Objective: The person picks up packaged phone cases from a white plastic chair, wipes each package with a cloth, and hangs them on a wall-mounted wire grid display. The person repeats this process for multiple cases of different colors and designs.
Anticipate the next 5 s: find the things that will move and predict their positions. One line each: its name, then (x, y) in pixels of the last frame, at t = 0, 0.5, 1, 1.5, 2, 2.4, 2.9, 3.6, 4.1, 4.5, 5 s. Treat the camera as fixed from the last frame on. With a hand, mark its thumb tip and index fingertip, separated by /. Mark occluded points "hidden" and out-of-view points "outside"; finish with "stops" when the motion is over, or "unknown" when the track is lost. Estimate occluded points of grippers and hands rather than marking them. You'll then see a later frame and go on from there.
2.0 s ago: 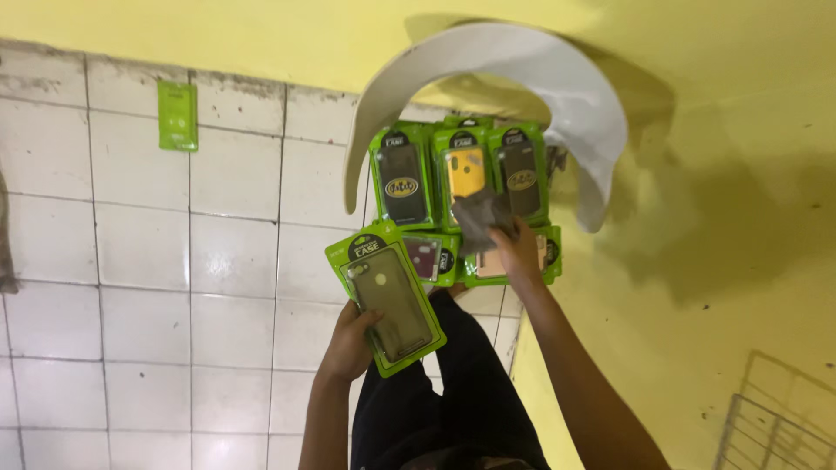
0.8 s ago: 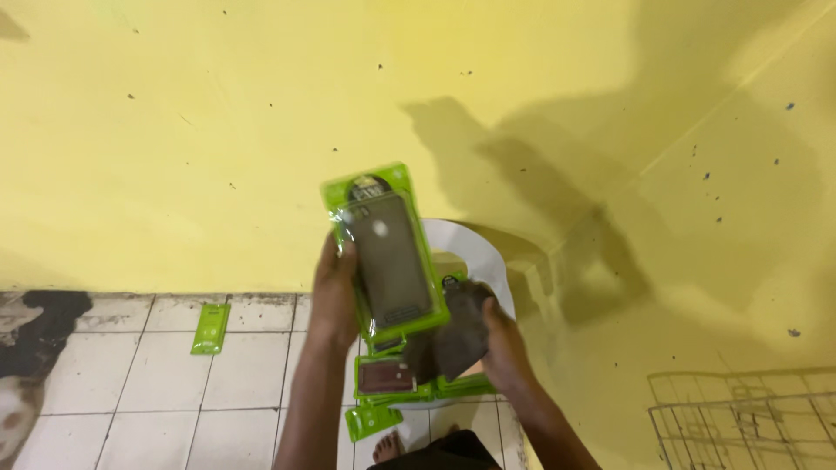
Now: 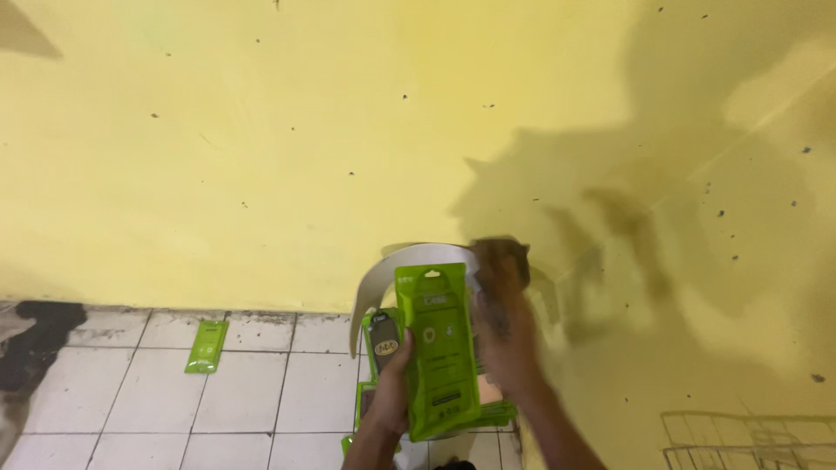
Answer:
smoky gray phone case in green package: (439, 350) (393, 301) (389, 322) (393, 366) (374, 395) (284, 408) outside outside outside hidden hidden
dark gray cloth: (500, 272) (406, 321) (465, 362) (445, 355) (430, 369) (466, 370) stops
left hand: (409, 325)/(442, 318) (360, 283)/(407, 271) (376, 322)/(369, 313) (388, 362)/(381, 358) (365, 391)/(360, 385) (266, 413)/(263, 400) outside outside outside unknown
right hand: (471, 294)/(482, 251) (389, 382)/(373, 324) (462, 338)/(468, 336) (445, 351)/(447, 322) (425, 388)/(425, 364) (350, 351)/(351, 352) (64, 449)/(71, 449) outside outside unknown

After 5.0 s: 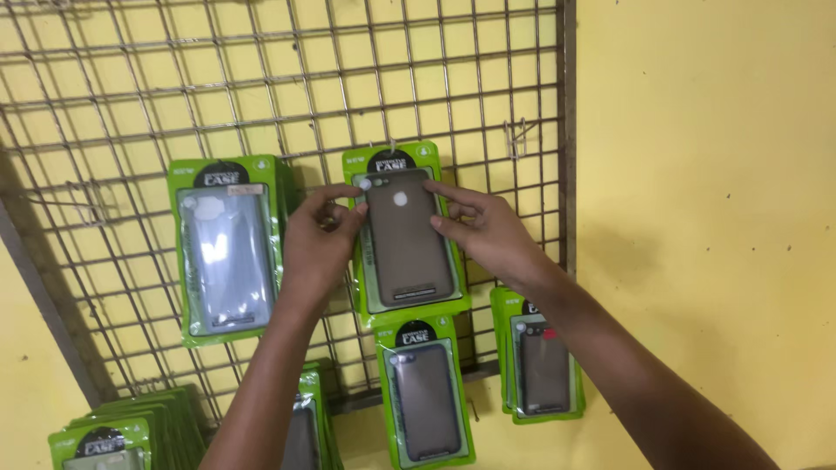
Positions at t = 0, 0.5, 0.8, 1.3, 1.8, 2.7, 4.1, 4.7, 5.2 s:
smoky gray phone case in green package: (405, 232) (368, 245) hidden hidden hidden hidden hidden hidden hidden
left hand: (366, 210)/(362, 193) (340, 405)/(315, 373) outside outside outside outside outside outside outside
right hand: (431, 223)/(423, 184) (506, 420)/(487, 370) outside outside outside outside outside outside outside

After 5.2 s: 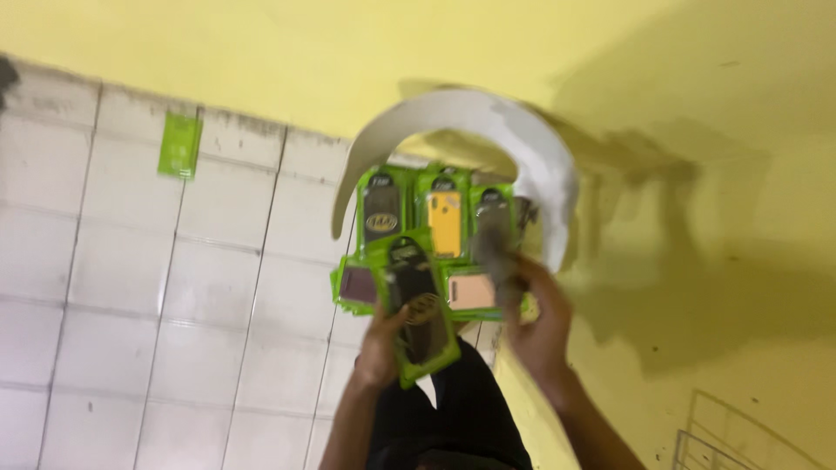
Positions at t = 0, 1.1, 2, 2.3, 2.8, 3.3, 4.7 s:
dark gray cloth: (496, 261) outside (748, 291) (600, 321) (525, 336) (531, 333) (419, 267)
black Batman phone case in green package: (417, 307) (661, 332) (646, 404) (535, 263) (505, 274) (490, 275) (319, 422)
left hand: (401, 312)/(399, 284) (615, 311)/(637, 254) (626, 308)/(652, 271) (500, 214)/(548, 187) (481, 197)/(528, 198) (429, 270)/(421, 244) (292, 400)/(297, 381)
right hand: (503, 286)/(507, 262) outside (804, 374)/outside (585, 428)/(618, 335) (552, 402)/(572, 343) (537, 303)/(539, 297) (412, 308)/(416, 292)

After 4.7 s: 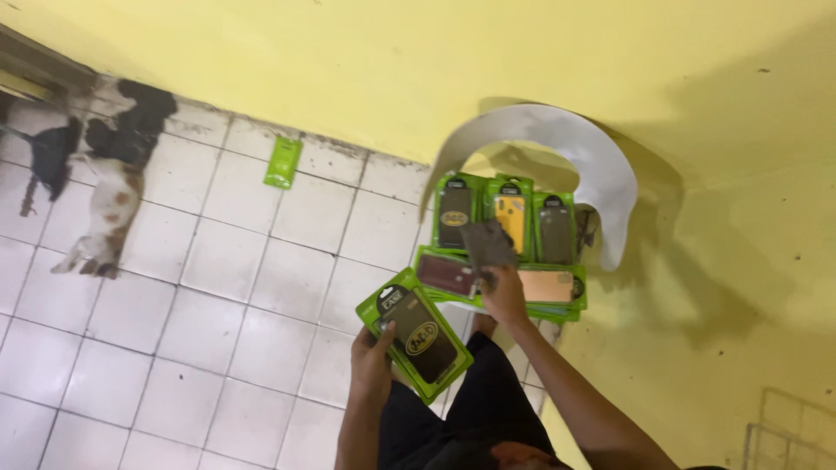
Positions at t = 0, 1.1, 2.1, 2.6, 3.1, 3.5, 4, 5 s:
dark gray cloth: (489, 248) hidden hidden hidden hidden hidden (531, 257) (531, 257)
black Batman phone case in green package: (415, 336) outside hidden hidden hidden hidden hidden hidden
left hand: (393, 323)/(395, 314) outside unknown
right hand: (484, 279)/(487, 266) outside unknown

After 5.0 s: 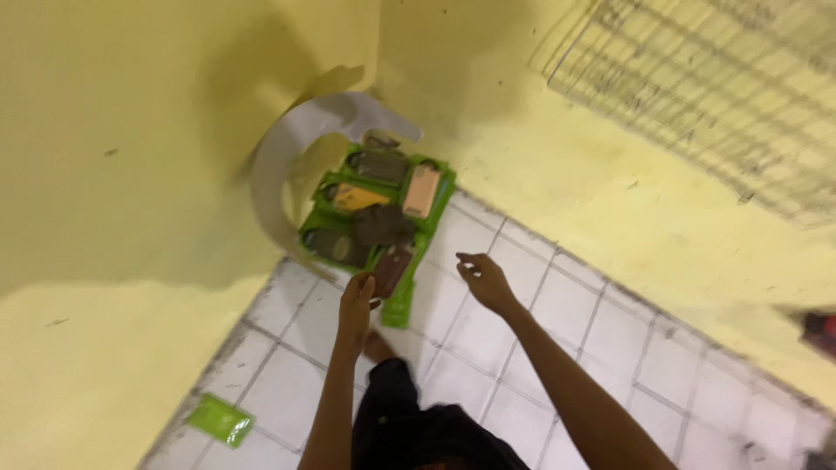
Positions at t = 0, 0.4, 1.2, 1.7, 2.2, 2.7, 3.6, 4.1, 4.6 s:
dark gray cloth: (383, 225) (383, 225) (383, 225) (383, 225) (383, 225) (366, 220) (401, 140) (340, 109) (373, 176)
pink phone case in green package: (422, 189) (422, 189) (425, 192) (435, 193) (428, 189) (378, 281) (353, 215) (330, 137) (306, 153)
left hand: (371, 276)/(373, 270) (406, 210)/(406, 210) (426, 206)/(408, 216) (430, 204)/(415, 220) (438, 205)/(415, 205) (389, 278)/(391, 282) (367, 222)/(344, 221) (358, 173)/(371, 132) (303, 198)/(309, 149)
right hand: (458, 266)/(457, 255) (464, 171)/(463, 168) (443, 168)/(439, 161) (448, 171)/(448, 172) (434, 179)/(430, 184) (366, 239)/(367, 220) (413, 106)/(403, 110) (365, 141)/(319, 89) (407, 189)/(369, 170)

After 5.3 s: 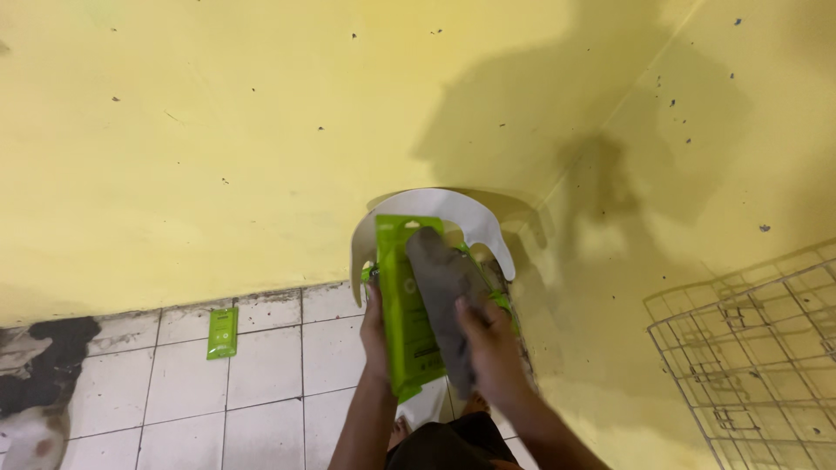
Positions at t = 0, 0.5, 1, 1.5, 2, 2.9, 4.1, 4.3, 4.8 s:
dark gray cloth: (447, 300) (396, 266) (393, 316) (450, 334) (447, 316) (444, 295) hidden hidden hidden
pink phone case in green package: (413, 307) (393, 303) (376, 275) (410, 299) (433, 292) (405, 321) (14, 440) outside outside
left hand: (365, 286)/(399, 262) (376, 291)/(398, 265) (335, 282)/(374, 246) (402, 282)/(383, 275) (424, 279)/(415, 278) (394, 313)/(385, 312) outside outside outside
right hand: (462, 304)/(451, 288) (395, 305)/(378, 262) (408, 358)/(388, 312) (451, 295)/(440, 296) (441, 289)/(432, 292) (454, 283)/(456, 268) (40, 411)/(42, 397) outside outside

